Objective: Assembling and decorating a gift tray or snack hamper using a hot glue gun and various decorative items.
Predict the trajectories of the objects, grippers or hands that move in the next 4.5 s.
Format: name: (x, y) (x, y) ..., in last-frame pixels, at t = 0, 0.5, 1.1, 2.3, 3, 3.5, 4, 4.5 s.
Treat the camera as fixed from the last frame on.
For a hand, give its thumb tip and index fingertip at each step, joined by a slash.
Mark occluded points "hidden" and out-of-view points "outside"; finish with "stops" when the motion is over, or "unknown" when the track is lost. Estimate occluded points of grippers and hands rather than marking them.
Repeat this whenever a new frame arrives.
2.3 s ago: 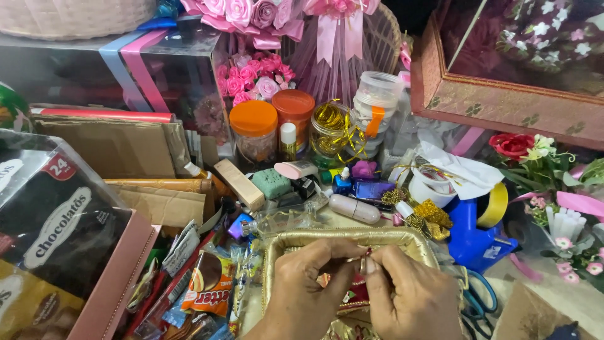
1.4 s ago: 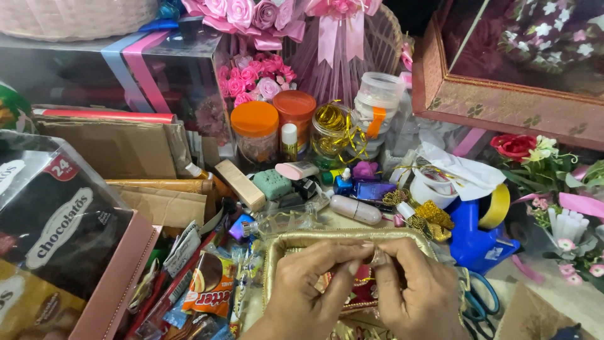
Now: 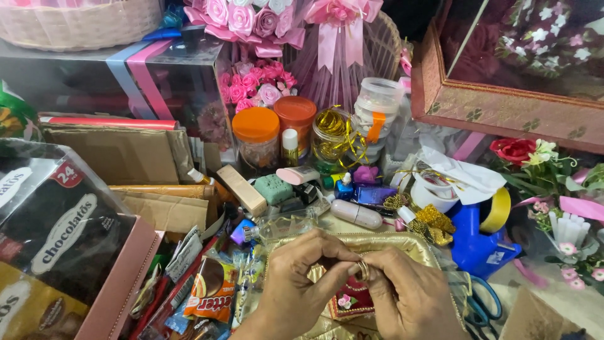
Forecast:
gold rings with gold twist tie: (363, 271) (359, 279) (362, 280) (358, 278) (361, 283) (358, 303) (352, 313) (354, 313)
left hand: (357, 260)/(355, 258) (355, 265)/(355, 264) (357, 269)/(357, 263) (357, 267)/(358, 262) (352, 269)/(357, 269) (353, 291)/(353, 288) (349, 299)/(347, 291) (353, 301)/(347, 290)
right hand: (370, 270)/(364, 264) (367, 275)/(363, 275) (368, 273)/(368, 276) (370, 269)/(364, 266) (369, 273)/(366, 271) (364, 286)/(367, 294) (360, 299)/(360, 305) (357, 304)/(355, 307)

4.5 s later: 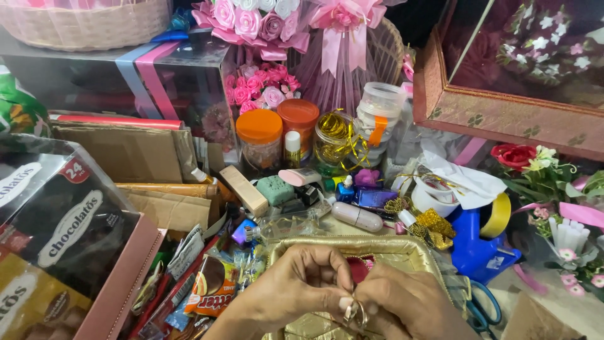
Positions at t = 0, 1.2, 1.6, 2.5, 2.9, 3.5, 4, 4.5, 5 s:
gold rings with gold twist tie: (355, 314) (359, 311) (362, 311) (356, 325) (363, 321) (369, 320) (368, 320) (372, 310) (376, 299)
left hand: (354, 302)/(348, 290) (354, 298)/(351, 287) (357, 296)/(354, 287) (355, 312)/(350, 300) (359, 310)/(352, 298) (361, 309)/(351, 295) (361, 309)/(350, 293) (365, 297)/(353, 287) (369, 300)/(367, 285)
right hand: (358, 304)/(356, 307) (353, 310)/(358, 297) (353, 307)/(361, 298) (354, 317)/(351, 299) (362, 313)/(353, 294) (361, 310)/(359, 298) (364, 306)/(365, 299) (361, 304)/(367, 301) (378, 291)/(379, 293)

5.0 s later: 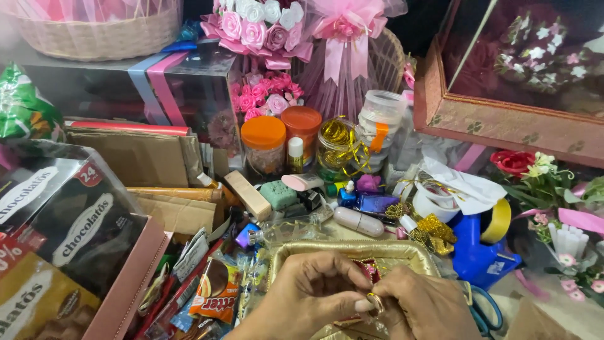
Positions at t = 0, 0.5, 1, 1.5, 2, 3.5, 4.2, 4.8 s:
gold rings with gold twist tie: (375, 303) (372, 310) (368, 330) (384, 325) (372, 328) (371, 322) outside outside
left hand: (368, 303)/(367, 289) (368, 313)/(363, 290) (366, 329)/(359, 309) outside/(377, 317) (384, 339)/(369, 316) (377, 327)/(368, 313) (382, 338)/(380, 329) (383, 336)/(383, 321)
right hand: (377, 294)/(378, 297) (376, 299)/(374, 303) (380, 328)/(374, 327) (391, 325)/(389, 323) (386, 330)/(384, 321) (405, 322)/(382, 311) (384, 333)/(391, 338) outside

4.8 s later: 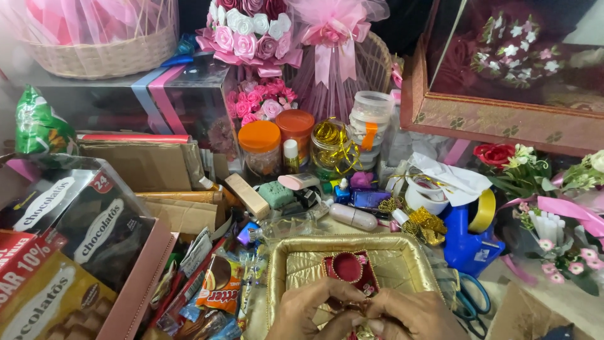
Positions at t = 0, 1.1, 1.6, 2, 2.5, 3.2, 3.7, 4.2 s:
gold rings with gold twist tie: (364, 326) (372, 328) (365, 322) (361, 311) (356, 306) (361, 326) (360, 330) (356, 328)
left hand: (363, 312)/(362, 298) (371, 323)/(373, 320) (360, 311)/(354, 294) (359, 308)/(351, 296) (360, 304)/(358, 293) (370, 337)/(364, 315) (362, 338)/(359, 315) (360, 335)/(354, 327)
right hand: (368, 320)/(374, 323) (375, 327)/(383, 329) (372, 316)/(379, 327) (369, 313)/(374, 321) (362, 304)/(363, 309) (366, 320)/(374, 329) (366, 335)/(358, 331) (364, 337)/(361, 337)

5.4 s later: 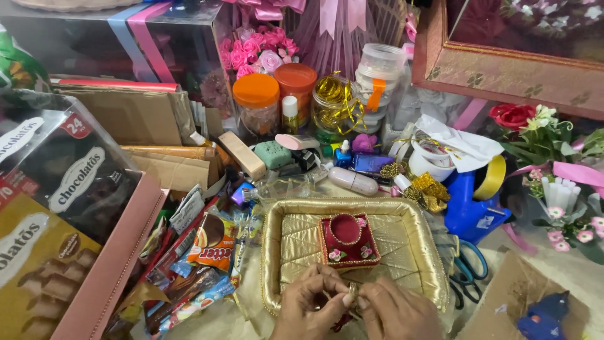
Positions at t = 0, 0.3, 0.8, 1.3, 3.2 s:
gold rings with gold twist tie: (352, 294) (340, 287) (341, 283) (348, 284) (382, 251)
teal-handled scissors: (464, 259) (464, 259) (464, 259) (464, 259) (397, 302)
left hand: (351, 295)/(348, 297) (335, 282)/(333, 286) (333, 282)/(332, 288) (341, 288)/(341, 288) (379, 255)/(377, 253)
right hand: (362, 297)/(362, 298) (366, 305)/(361, 300) (432, 267)/(408, 250) (444, 303)/(441, 254) (385, 326)/(388, 337)

